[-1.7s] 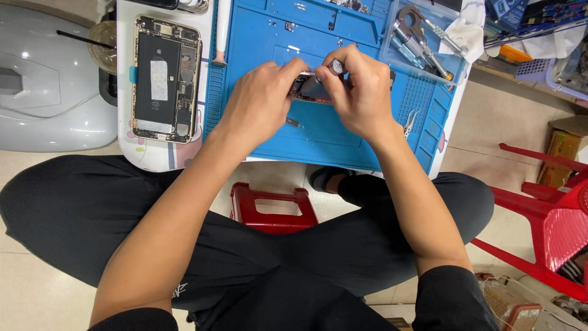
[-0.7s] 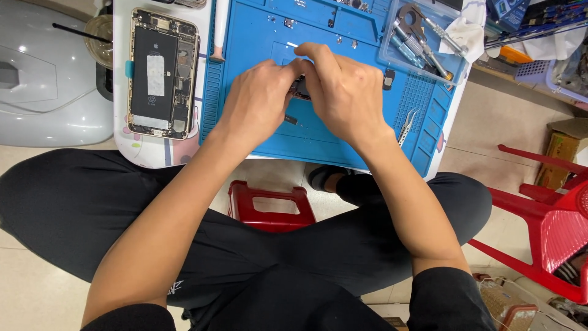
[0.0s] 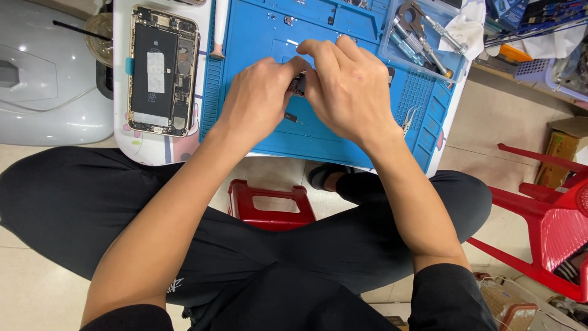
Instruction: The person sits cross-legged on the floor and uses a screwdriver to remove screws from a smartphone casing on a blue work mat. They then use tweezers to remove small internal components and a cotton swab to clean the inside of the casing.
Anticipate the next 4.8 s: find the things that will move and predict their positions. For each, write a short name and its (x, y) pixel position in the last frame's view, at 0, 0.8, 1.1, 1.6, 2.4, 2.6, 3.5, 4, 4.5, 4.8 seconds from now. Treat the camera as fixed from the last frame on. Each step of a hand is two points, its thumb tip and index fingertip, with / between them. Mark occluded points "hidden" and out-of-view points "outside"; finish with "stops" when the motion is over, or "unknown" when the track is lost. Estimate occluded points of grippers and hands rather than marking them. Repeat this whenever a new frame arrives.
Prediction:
rose-gold phone casing: (300, 85) (302, 85) (313, 86) (316, 86) (334, 88) stops
silver precision screwdriver: hidden hidden hidden (323, 94) (445, 103) (441, 103) (439, 104) (415, 115) (406, 116) (404, 120)
left hand: (285, 84)/(297, 76) (284, 86)/(306, 66) (282, 86)/(305, 72) (284, 88)/(303, 73) (291, 93)/(306, 68) stops
right hand: (320, 66)/(307, 51) (327, 71)/(308, 59) (344, 74)/(326, 62) (344, 83)/(329, 76) (466, 103)/(453, 96) (463, 102)/(449, 96) (460, 101)/(446, 96) (414, 114)/(417, 94) (403, 120)/(405, 97) (400, 128)/(404, 99)

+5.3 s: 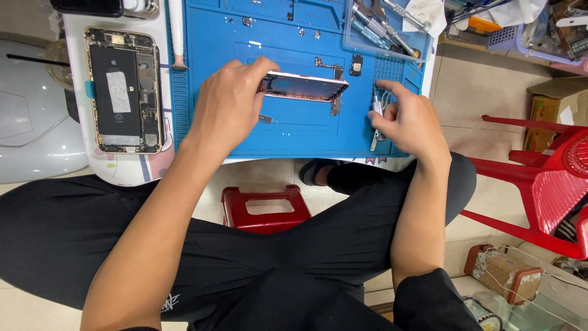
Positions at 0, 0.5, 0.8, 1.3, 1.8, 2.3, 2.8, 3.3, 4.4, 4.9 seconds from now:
rose-gold phone casing: (303, 87) (302, 88) (303, 88) (279, 86) (277, 86) (277, 86) (278, 86) (278, 86) (277, 85) (274, 85)
silver precision screwdriver: (378, 108) (395, 88) (372, 95) (303, 78) (298, 76) (300, 74) (301, 74) (301, 74) hidden hidden
left hand: (257, 92)/(271, 70) (252, 100)/(271, 75) (254, 100)/(268, 75) (259, 100)/(270, 80) (261, 96)/(271, 83) (259, 93)/(265, 88) (259, 93)/(264, 88) (258, 94)/(264, 86) (265, 94)/(268, 84) (265, 94)/(268, 79)
right hand: (373, 115)/(377, 84) (397, 91)/(389, 73) (362, 98)/(374, 86) (295, 80)/(295, 84) (291, 78)/(291, 81) (292, 77)/(290, 80) (292, 75)/(291, 80) (291, 76)/(292, 79) (293, 62)/(280, 52) (291, 70)/(278, 59)

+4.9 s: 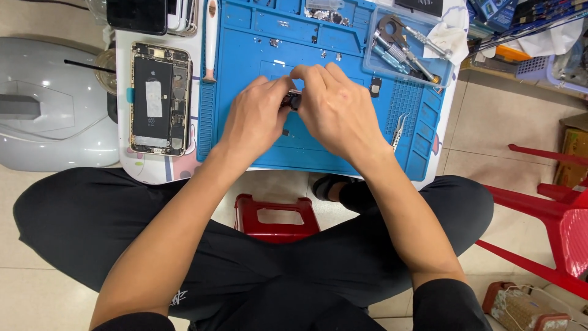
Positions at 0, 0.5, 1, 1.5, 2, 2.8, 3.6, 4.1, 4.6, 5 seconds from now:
rose-gold phone casing: (294, 100) (294, 101) (295, 102) (294, 101) (302, 103) (306, 103) (303, 103) (306, 104) (326, 107) (326, 107)
silver precision screwdriver: hidden hidden hidden (308, 103) (320, 107) (323, 111) hidden hidden (384, 118) (434, 119)
right hand: (310, 88)/(299, 78) (306, 89)/(294, 82) (310, 92)/(299, 85) (302, 98)/(301, 89) (310, 102)/(308, 97) (314, 110)/(315, 109) (321, 99)/(308, 97) (323, 98)/(310, 92) (407, 103)/(391, 100) (457, 117)/(444, 110)

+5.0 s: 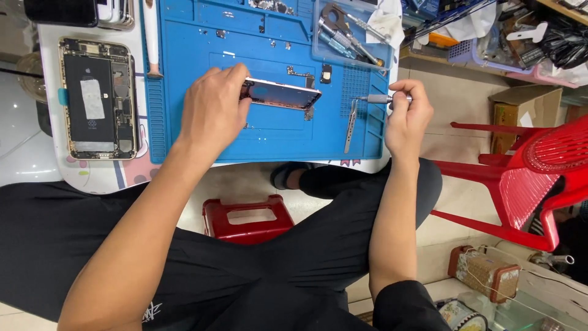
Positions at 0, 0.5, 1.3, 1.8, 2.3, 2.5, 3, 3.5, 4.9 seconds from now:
rose-gold phone casing: (281, 95) (280, 95) (277, 93) (276, 94) (277, 93) (278, 94) (280, 94) (269, 94) (264, 94)
silver precision screwdriver: (381, 98) (375, 96) (362, 105) (357, 107) (358, 110) (373, 106) (323, 113) (294, 83) (291, 85)
right hand: (401, 94)/(389, 89) (394, 90)/(383, 86) (359, 105)/(356, 99) (359, 103)/(347, 96) (364, 110)/(350, 96) (367, 105)/(368, 89) (308, 113)/(319, 106) (279, 77)/(288, 85) (274, 84)/(281, 88)

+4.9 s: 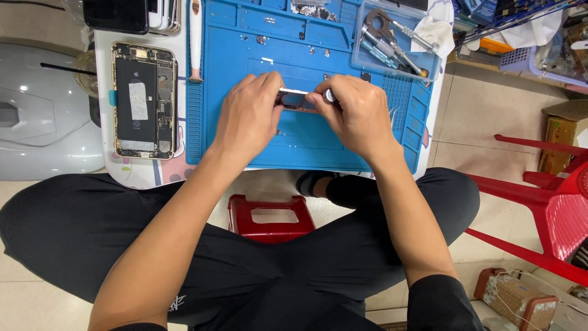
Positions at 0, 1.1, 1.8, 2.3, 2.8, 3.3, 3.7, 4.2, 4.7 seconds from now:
rose-gold phone casing: (300, 101) (300, 100) (297, 100) (297, 99) (299, 99) (301, 100) (305, 102) (310, 101) (320, 104)
silver precision screwdriver: (328, 96) (329, 93) hidden hidden hidden hidden hidden (335, 104) (437, 60)
left hand: (275, 108)/(278, 98) (276, 107)/(278, 96) (276, 108)/(281, 96) (290, 109)/(290, 100) (290, 107)/(294, 96) (289, 107)/(297, 93) stops
right hand: (311, 93)/(318, 97) (314, 91)/(320, 95) (316, 83)/(304, 79) (309, 90)/(306, 83) (318, 86)/(309, 70) (320, 89)/(311, 69) (323, 91)/(312, 71) (321, 98)/(325, 83) (429, 59)/(440, 51)

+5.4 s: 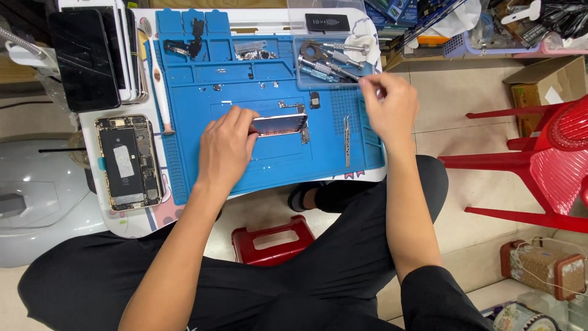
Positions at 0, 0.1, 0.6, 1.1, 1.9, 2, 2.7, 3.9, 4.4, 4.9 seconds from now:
curved metal tweezers: (347, 142) (347, 142) (340, 132) (331, 144) (302, 144) (293, 139) (295, 139) (374, 121) (364, 117) (378, 115)
right hand: (362, 81)/(363, 82) (349, 118)/(358, 112) (349, 142)/(347, 116) (314, 144)/(310, 147) (281, 140)/(283, 140) (279, 136)/(281, 136) (276, 133)/(278, 136) (355, 115)/(357, 119) (348, 112)/(350, 116) (358, 108)/(361, 109)

